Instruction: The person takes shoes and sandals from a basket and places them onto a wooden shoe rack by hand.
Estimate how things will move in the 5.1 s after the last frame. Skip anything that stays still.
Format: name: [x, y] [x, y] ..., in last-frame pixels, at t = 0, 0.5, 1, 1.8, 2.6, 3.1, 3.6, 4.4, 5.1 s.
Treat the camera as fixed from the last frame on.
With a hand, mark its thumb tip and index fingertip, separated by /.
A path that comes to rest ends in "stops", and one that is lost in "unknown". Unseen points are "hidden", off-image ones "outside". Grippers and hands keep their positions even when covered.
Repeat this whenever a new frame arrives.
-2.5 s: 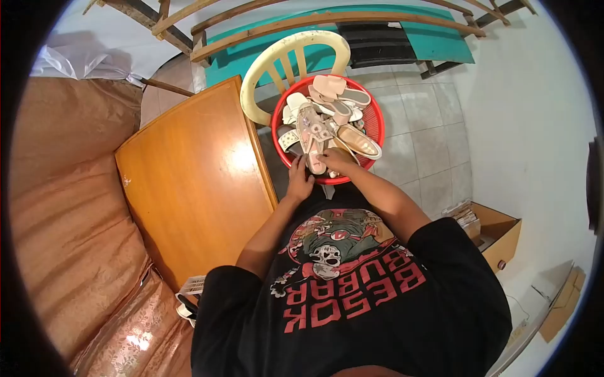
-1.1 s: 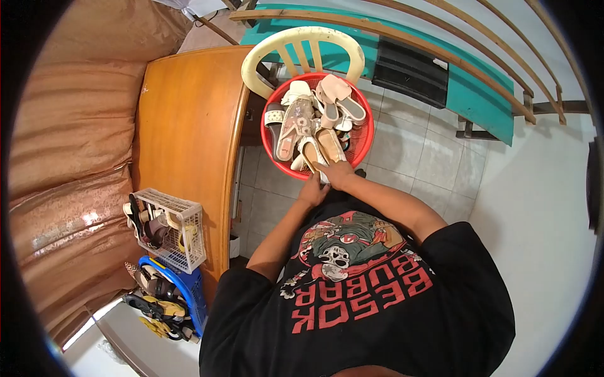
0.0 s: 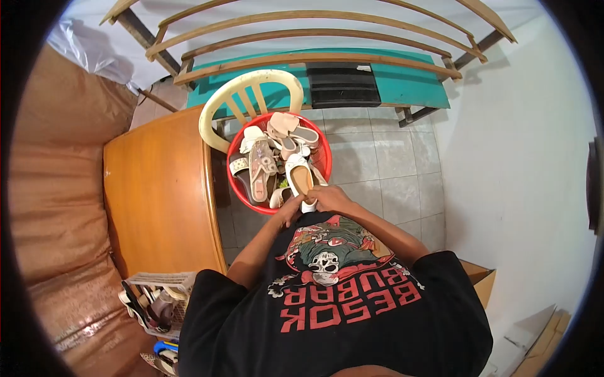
white ballet flat with tan insole: [300, 181] [289, 171] [319, 160] [387, 122] [392, 72] [414, 69] [438, 59] [444, 61] [444, 62]
white ballet flat with tan insole: [317, 176] [310, 166] [340, 161] [405, 121] [408, 77] [432, 88] [455, 76] [455, 64] [457, 63]
left hand: [307, 195]/[309, 197] [300, 184]/[308, 183] [335, 174]/[336, 171] [402, 139]/[392, 125] [403, 84]/[396, 72] [421, 76]/[413, 67] [449, 64]/[438, 56] [458, 68]/[446, 60] [452, 72]/[452, 66]
right hand: [317, 204]/[311, 196] [314, 182]/[315, 163] [348, 176]/[340, 165] [416, 143]/[412, 125] [418, 90]/[415, 87] [437, 98]/[437, 98] [467, 85]/[464, 83] [464, 68]/[465, 64] [464, 74]/[466, 66]

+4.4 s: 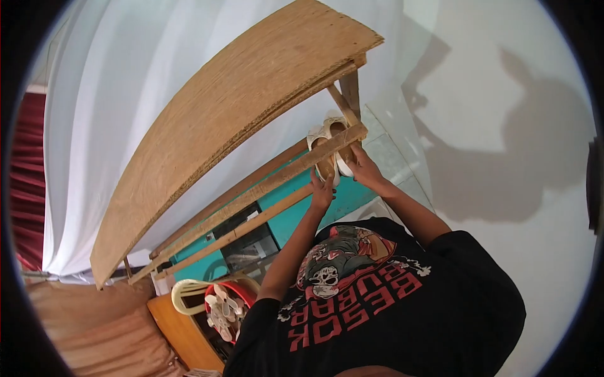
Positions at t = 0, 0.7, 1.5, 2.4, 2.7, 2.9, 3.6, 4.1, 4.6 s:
left hand: [332, 175]/[315, 167] [329, 185]/[325, 172] [339, 175]/[323, 161] [299, 317]/[297, 314] [279, 325]/[279, 316] [281, 318]/[281, 314] [258, 326]/[256, 323] [224, 328]/[219, 326] [229, 312]/[225, 310]
right hand: [347, 160]/[352, 142] [350, 173]/[350, 153] [349, 173]/[349, 150] [325, 259]/[324, 255] [279, 267]/[281, 264] [268, 275]/[270, 272] [235, 307]/[236, 305] [239, 308]/[236, 299] [235, 311]/[230, 298]

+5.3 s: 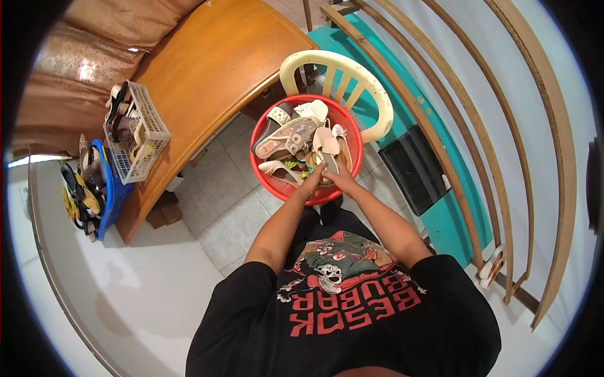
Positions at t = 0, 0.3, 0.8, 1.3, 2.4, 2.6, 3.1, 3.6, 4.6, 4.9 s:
pink heeled mule with grey insole: [319, 156] [315, 153] [311, 157] [325, 168] [369, 231] [372, 224] [431, 213] [470, 232] [492, 241] [490, 238]
pink heeled mule with grey insole: [327, 150] [325, 148] [327, 160] [347, 192] [385, 247] [388, 244] [437, 232] [463, 260] [489, 251] [491, 250]
left hand: [327, 162]/[328, 168] [330, 163]/[322, 162] [309, 172]/[313, 172] [315, 193]/[320, 190] [355, 257]/[358, 252] [357, 250]/[358, 246] [410, 241]/[411, 235] [456, 248]/[460, 240] [487, 254]/[487, 249] [485, 251]/[487, 241]
right hand: [324, 171]/[329, 161] [328, 167]/[325, 169] [324, 177]/[327, 168] [337, 209]/[341, 202] [371, 266]/[380, 253] [375, 261]/[386, 249] [421, 246]/[428, 238] [453, 270]/[457, 263] [487, 262]/[485, 257] [487, 260]/[486, 255]

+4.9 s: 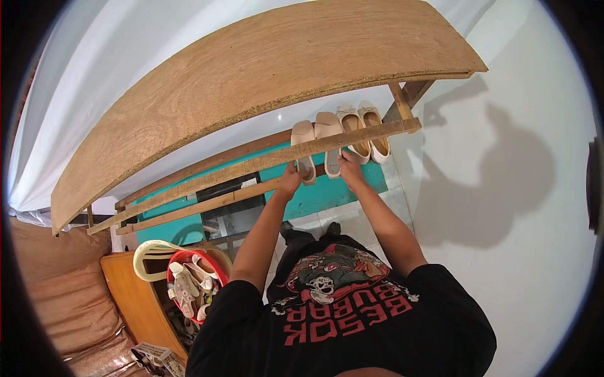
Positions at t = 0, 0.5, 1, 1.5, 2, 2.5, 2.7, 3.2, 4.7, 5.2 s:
pink heeled mule with grey insole: [304, 151] [304, 151] [300, 148] [304, 148] [305, 147] [306, 148] [307, 149] [306, 149] [296, 164] [296, 164]
left hand: [310, 170]/[305, 158] [303, 166]/[299, 158] [302, 165]/[301, 158] [313, 167]/[307, 154] [314, 167]/[306, 154] [314, 169]/[295, 154] [320, 179]/[294, 158] [319, 178]/[299, 154] [271, 316]/[268, 312] [265, 322]/[262, 320]
right hand: [337, 158]/[335, 154] [338, 148]/[339, 143] [338, 147]/[339, 139] [333, 152]/[339, 142] [337, 152]/[339, 148] [346, 156]/[344, 154] [349, 185]/[348, 173] [358, 245]/[358, 245] [271, 270]/[271, 267] [252, 267]/[255, 263]

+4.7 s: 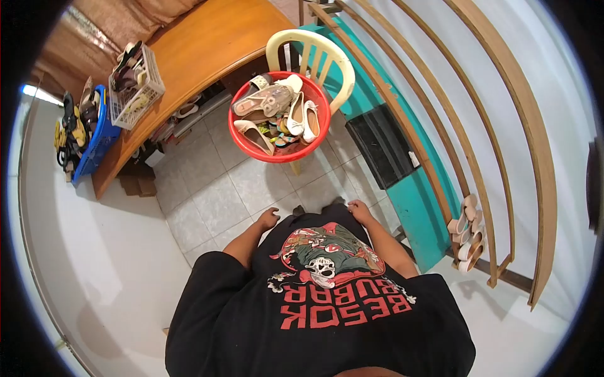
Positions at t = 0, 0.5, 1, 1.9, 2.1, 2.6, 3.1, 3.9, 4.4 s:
translucent pink floral sandal: [263, 101] [263, 101] [263, 101] [263, 101] [263, 101] [265, 102] [265, 105] [280, 115] [289, 132]
left hand: [279, 217]/[277, 210] [266, 212]/[262, 205] [263, 207]/[261, 205] [232, 135]/[233, 138] [231, 115]/[231, 110] [241, 107]/[239, 104] [241, 110]/[241, 103] [246, 112]/[246, 101] [246, 116]/[244, 108]
right hand: [348, 206]/[348, 205] [339, 183]/[341, 184] [331, 164]/[334, 166] [288, 135]/[287, 140] [288, 133]/[288, 141] [273, 144]/[275, 148] [269, 141]/[270, 146] [268, 115]/[276, 113] [277, 135]/[283, 136]

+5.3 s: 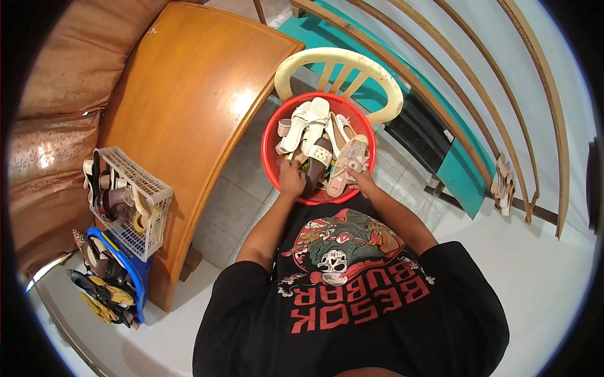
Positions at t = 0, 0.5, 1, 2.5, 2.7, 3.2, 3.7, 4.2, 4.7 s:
translucent pink floral sandal: [346, 166] [338, 165] [335, 178] stops
cream slide sandal: [294, 129] [298, 117] [289, 136] [305, 172] [302, 169] [310, 154] [311, 159] [370, 200] [436, 195]
cream slide sandal: [315, 123] [315, 123] [313, 113] [318, 114] [333, 99] [348, 149] [364, 170] [417, 202] [455, 207]
left hand: [303, 173]/[299, 163] [301, 141]/[290, 128] [288, 154]/[280, 148] [290, 193]/[283, 180] [287, 188]/[283, 176] [301, 171]/[298, 162] [307, 179]/[300, 167] [356, 212]/[349, 203] [407, 205]/[406, 192]
right hand: [345, 170]/[351, 164] [353, 172]/[347, 165] [326, 129]/[327, 129] [305, 129]/[316, 124] [320, 115]/[319, 111] [342, 163]/[342, 155] [354, 179]/[350, 170] [401, 208]/[395, 200] [432, 212]/[427, 204]

